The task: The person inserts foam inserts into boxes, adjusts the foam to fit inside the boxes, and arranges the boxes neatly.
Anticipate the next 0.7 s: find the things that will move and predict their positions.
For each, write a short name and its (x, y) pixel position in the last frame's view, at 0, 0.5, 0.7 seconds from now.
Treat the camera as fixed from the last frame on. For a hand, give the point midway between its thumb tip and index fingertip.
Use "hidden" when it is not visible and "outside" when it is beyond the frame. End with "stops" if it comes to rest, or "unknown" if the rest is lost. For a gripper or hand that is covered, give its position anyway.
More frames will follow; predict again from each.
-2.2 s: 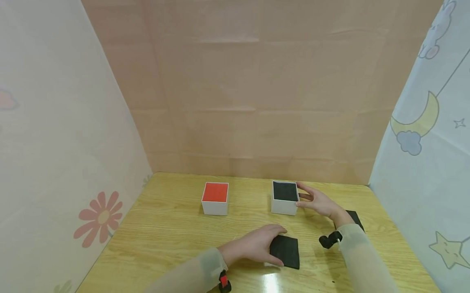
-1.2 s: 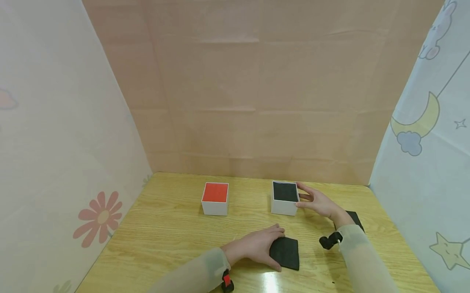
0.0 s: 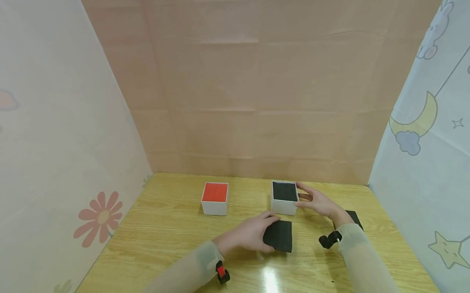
black foam square: (278, 235) (275, 227) (273, 223)
left hand: (282, 237) (278, 228) (276, 225)

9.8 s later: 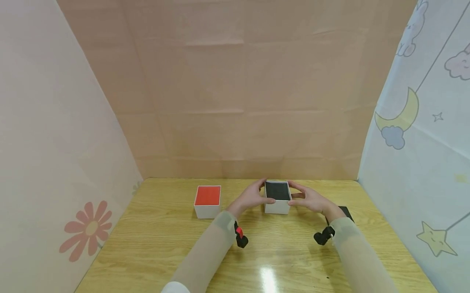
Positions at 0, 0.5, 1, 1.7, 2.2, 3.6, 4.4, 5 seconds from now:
black foam square: (344, 213) (344, 213) (344, 213) (341, 219) (342, 222) (331, 211) (302, 195) (283, 187)
right hand: (294, 193) (302, 199) (336, 217) (344, 222) (348, 225) (336, 212) (307, 197) (288, 188)

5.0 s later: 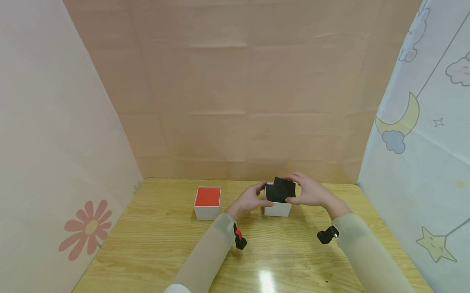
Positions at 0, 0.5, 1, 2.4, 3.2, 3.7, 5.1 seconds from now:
black foam square: (284, 189) (277, 191) stops
right hand: (288, 191) (279, 191) (280, 193) (280, 195) (273, 193) (273, 194) (277, 196)

